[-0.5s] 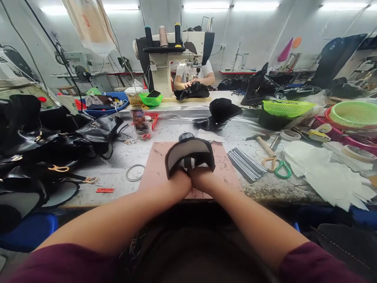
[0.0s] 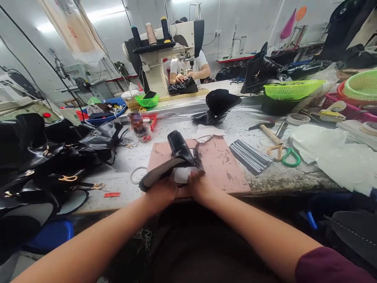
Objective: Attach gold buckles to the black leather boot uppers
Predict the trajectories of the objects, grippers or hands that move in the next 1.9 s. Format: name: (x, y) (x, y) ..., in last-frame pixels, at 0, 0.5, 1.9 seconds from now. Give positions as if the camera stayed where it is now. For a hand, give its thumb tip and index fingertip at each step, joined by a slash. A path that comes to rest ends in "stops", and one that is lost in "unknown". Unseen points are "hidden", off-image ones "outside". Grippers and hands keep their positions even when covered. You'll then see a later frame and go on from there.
black leather boot upper: (176, 162) (173, 165) (168, 168)
left hand: (172, 190)/(176, 190) (171, 191)/(176, 192) (186, 187)/(189, 174)

